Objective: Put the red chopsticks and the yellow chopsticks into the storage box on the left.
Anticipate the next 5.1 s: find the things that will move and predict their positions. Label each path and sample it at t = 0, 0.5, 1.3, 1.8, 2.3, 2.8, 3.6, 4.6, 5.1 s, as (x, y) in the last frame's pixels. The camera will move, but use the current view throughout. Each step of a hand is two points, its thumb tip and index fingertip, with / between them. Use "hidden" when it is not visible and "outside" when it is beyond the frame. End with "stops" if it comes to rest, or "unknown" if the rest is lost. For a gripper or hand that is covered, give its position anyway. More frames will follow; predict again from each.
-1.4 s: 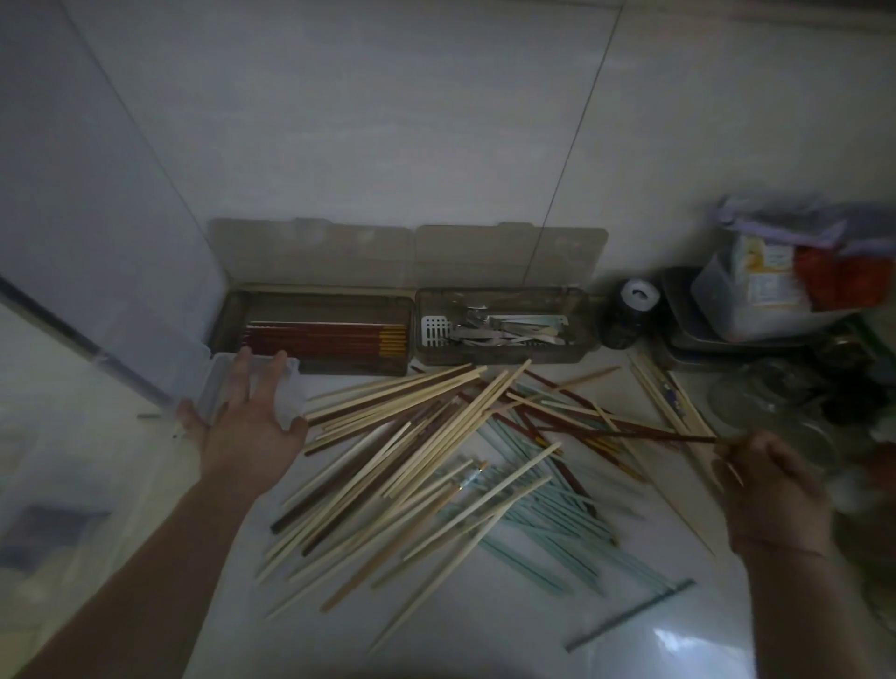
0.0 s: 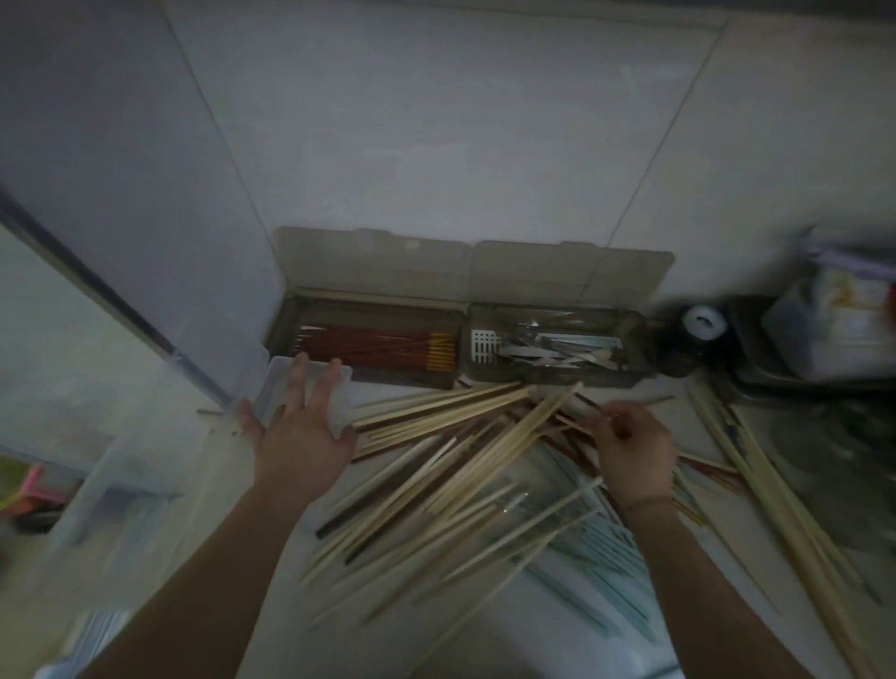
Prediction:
red chopstick with gold end: hidden (591, 466) (635, 459) (568, 374) (408, 328) hidden hidden hidden hidden
red chopstick with gold end: hidden hidden (619, 512) hidden hidden hidden (609, 496) (672, 503) (589, 416)
right hand: (593, 412)/(597, 418) (618, 506)/(616, 505) (715, 478)/(716, 474) (634, 370)/(646, 362) (474, 326)/(486, 326) (501, 351)/(499, 345) (633, 526)/(632, 524) (710, 539)/(722, 541) (615, 433)/(635, 427)

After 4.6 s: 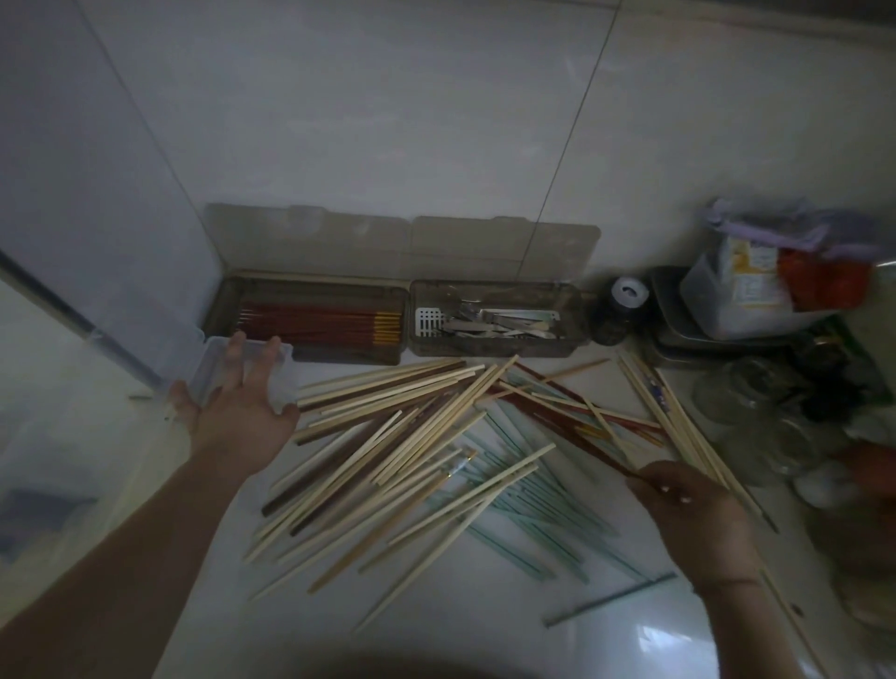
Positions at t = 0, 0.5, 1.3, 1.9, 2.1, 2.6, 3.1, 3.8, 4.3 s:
red chopstick with gold end: (595, 452) (515, 373) (318, 324) hidden hidden hidden hidden hidden hidden
red chopstick with gold end: hidden hidden hidden hidden (569, 413) (564, 415) (557, 369) (328, 318) hidden
right hand: (630, 483)/(639, 483) (541, 390)/(556, 382) (366, 332)/(368, 329) (611, 397)/(598, 390) (620, 443)/(611, 435) (608, 443)/(604, 438) (658, 356)/(666, 346) (404, 312)/(405, 316) (595, 407)/(595, 403)

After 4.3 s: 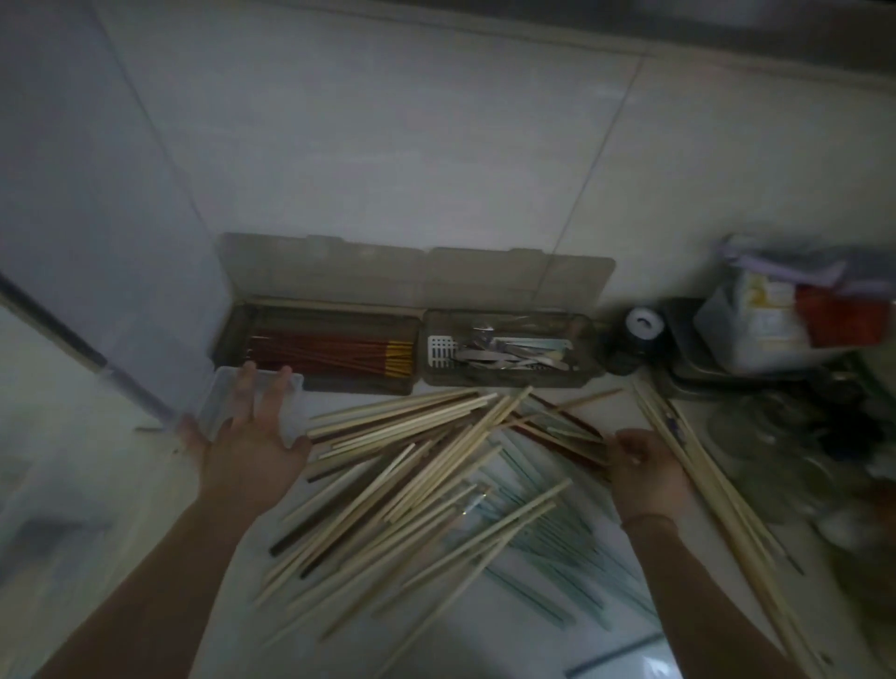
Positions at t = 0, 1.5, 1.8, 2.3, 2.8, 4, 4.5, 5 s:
red chopstick with gold end: (581, 445) (503, 378) (361, 338) (342, 356) hidden hidden hidden hidden
red chopstick with gold end: hidden hidden hidden hidden (577, 453) (593, 453) (527, 356) (330, 335)
right hand: (613, 442)/(613, 438) (594, 380)/(610, 377) (446, 334)/(457, 340) (430, 361)/(425, 355) (617, 442)/(614, 436) (646, 495)/(651, 485) (622, 355)/(621, 354) (390, 325)/(392, 321)

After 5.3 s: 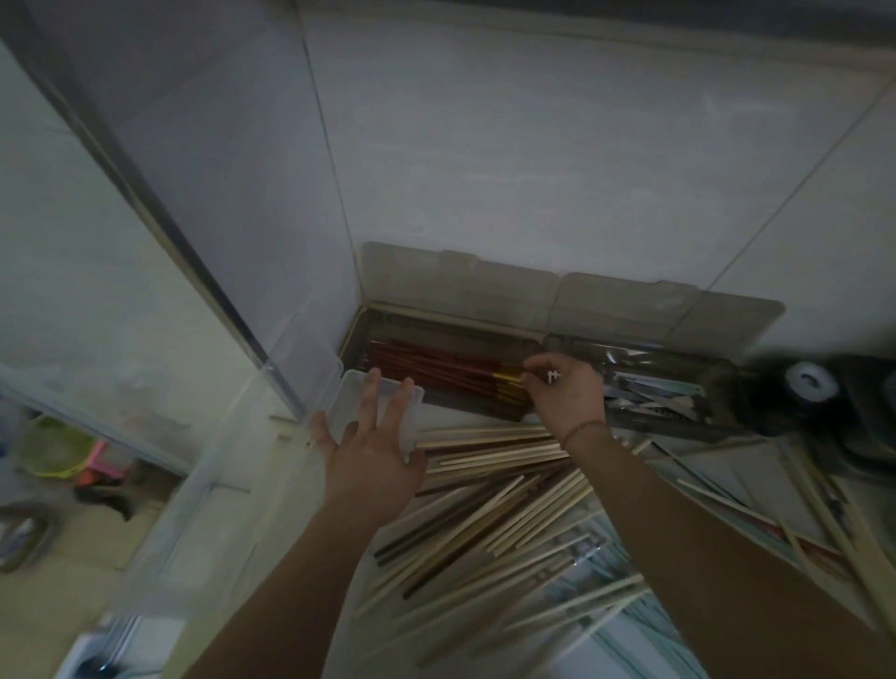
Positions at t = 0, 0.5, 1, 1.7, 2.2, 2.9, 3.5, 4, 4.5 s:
red chopstick with gold end: (770, 525) (770, 525) (770, 525) (778, 552) (714, 548) (547, 494) (478, 368) (453, 369) hidden
right hand: (526, 379)/(525, 370) (539, 387)/(530, 379) (809, 569)/(795, 562) (805, 569)/(796, 552) (745, 555)/(734, 548) (558, 505)/(541, 483) (513, 401)/(491, 383) (505, 393)/(488, 382) (837, 593)/(827, 580)

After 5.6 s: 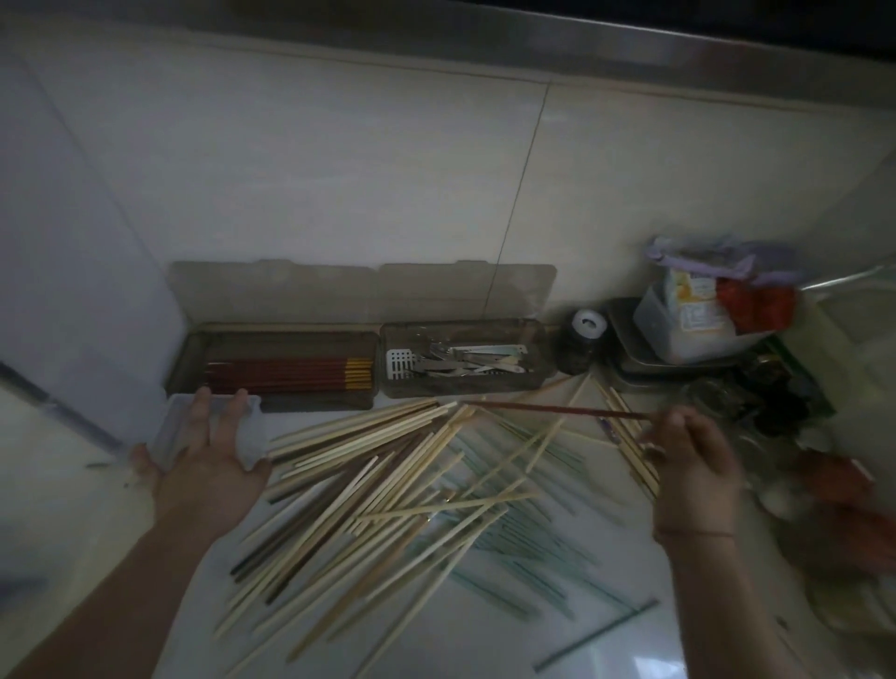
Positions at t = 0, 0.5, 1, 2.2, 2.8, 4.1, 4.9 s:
red chopstick with gold end: (574, 410) (313, 339) (313, 348) hidden hidden hidden hidden
pale yellow chopstick: hidden hidden hidden hidden hidden (532, 507) (535, 485)
pile of yellow and brown chopsticks: (361, 500) (361, 500) (361, 500) (386, 489) (401, 515) (409, 513) (429, 518)
bunch of long bamboo chopsticks: (644, 455) (644, 455) (644, 455) (689, 514) (674, 508) (645, 484) (645, 484)
left hand: (267, 453)/(235, 391) (268, 450)/(233, 383) (266, 452)/(232, 384) (376, 516)/(353, 468) (489, 568)/(430, 536) (387, 508)/(356, 468) (236, 515)/(224, 515)
right hand: (670, 418)/(663, 416) (387, 348)/(383, 346) (396, 352)/(385, 349) (703, 580)/(696, 576) (681, 582)/(675, 546) (422, 581)/(433, 519) (564, 506)/(550, 488)

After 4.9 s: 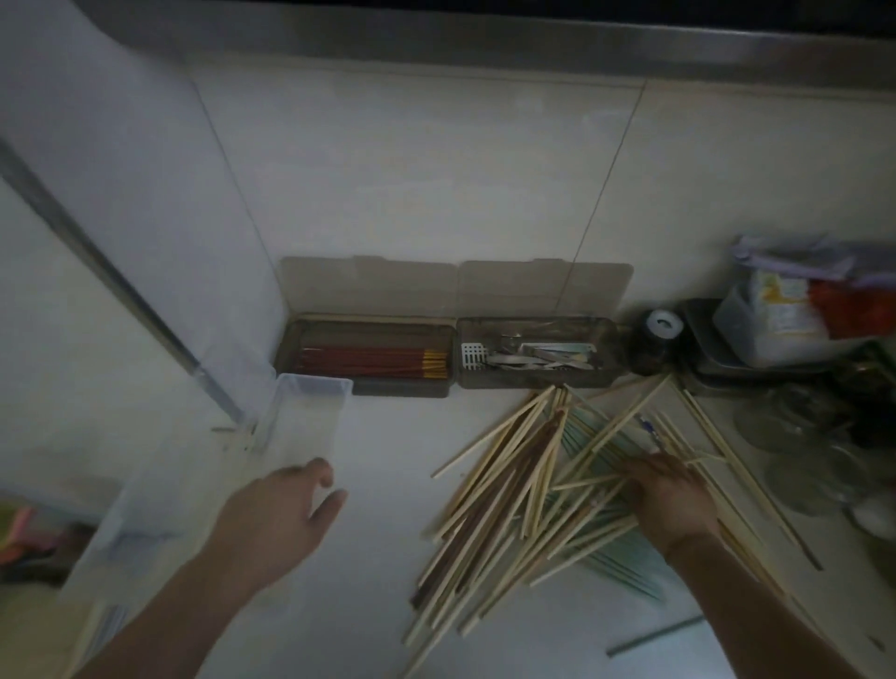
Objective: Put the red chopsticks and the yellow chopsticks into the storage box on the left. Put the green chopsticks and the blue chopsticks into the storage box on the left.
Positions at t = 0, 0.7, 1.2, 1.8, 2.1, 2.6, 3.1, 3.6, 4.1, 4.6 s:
clear plastic box with hinged lid: (252, 469) (316, 487) (300, 494) (327, 494) (323, 490) (335, 494) stops
pale yellow chopstick: (609, 479) (554, 400) (305, 492) (232, 437) stops
pale yellow chopstick: (487, 435) (487, 435) (487, 435) (487, 435) (482, 436) (461, 377) (365, 493) (362, 503) stops
pale yellow chopstick: hidden hidden hidden hidden hidden hidden hidden hidden (491, 475) (364, 493)
left hand: (340, 479)/(329, 479) (367, 571)/(369, 484) (245, 554)/(222, 492) (270, 465)/(259, 394) (362, 564)/(356, 478) (380, 619)/(359, 523) (375, 619)/(352, 535) (377, 610)/(354, 550) (377, 623)/(357, 557) (373, 625)/(342, 561)
right hand: (637, 503)/(621, 485) (552, 456)/(548, 439) (349, 473)/(338, 468) (372, 469)/(367, 461) (456, 450)/(450, 440) (470, 376)/(457, 361) (371, 466)/(362, 453) (502, 491)/(474, 469) (498, 485)/(482, 484) (376, 487)/(368, 494)

